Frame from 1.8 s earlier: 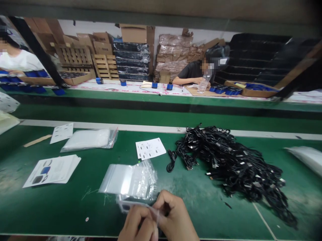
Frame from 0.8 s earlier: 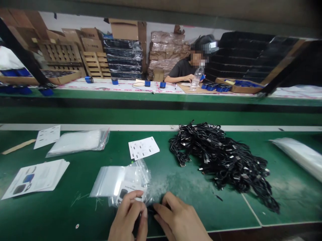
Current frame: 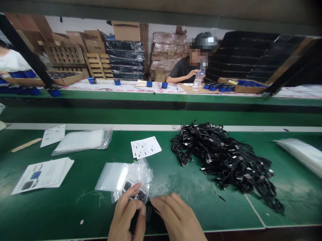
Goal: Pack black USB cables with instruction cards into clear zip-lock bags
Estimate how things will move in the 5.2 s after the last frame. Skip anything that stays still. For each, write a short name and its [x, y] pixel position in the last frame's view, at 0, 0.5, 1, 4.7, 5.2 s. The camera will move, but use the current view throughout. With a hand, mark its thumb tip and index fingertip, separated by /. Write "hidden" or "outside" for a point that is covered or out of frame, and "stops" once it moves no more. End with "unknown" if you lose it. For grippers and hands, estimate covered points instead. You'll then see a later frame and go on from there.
clear zip-lock bag with instruction card: [134, 192] [137, 192] [146, 203] [147, 226] hidden
coiled black USB cable: [146, 201] [142, 196] [145, 200] [151, 229] hidden
right hand: [162, 209]/[151, 205] [153, 209]/[153, 211] [154, 206]/[156, 193] [152, 210]/[146, 222] [128, 194]/[124, 184]

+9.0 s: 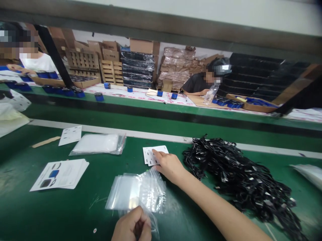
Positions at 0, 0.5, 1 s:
white printed instruction card: [156, 155] [156, 155] [147, 221]
right hand: [153, 165]/[152, 151] [155, 157]/[155, 160] [165, 233]/[164, 237]

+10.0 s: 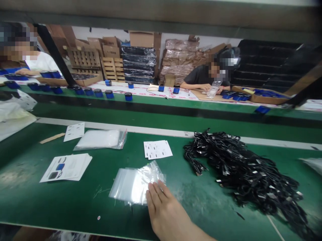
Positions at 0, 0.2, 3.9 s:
right hand: [149, 207]/[145, 192] [149, 199]/[145, 198] unknown

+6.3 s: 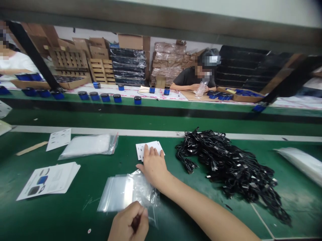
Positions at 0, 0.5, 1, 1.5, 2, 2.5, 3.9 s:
clear zip-lock bag: [144, 210] [140, 199] [135, 194] [124, 187] [117, 187] [120, 186] [120, 189]
white printed instruction card: [150, 150] [153, 160] [145, 219] [141, 220] [136, 218] [138, 221] [139, 222]
left hand: [145, 208]/[136, 227] [145, 196]/[143, 216] [135, 194]/[130, 213] [123, 196]/[124, 208] [114, 196]/[117, 209] [118, 195]/[119, 209] [119, 198]/[121, 213]
right hand: [139, 164]/[147, 144] [162, 163]/[159, 168] [163, 222]/[156, 224] [149, 225]/[151, 213] [146, 223]/[150, 230] [145, 221]/[151, 213] [140, 229]/outside

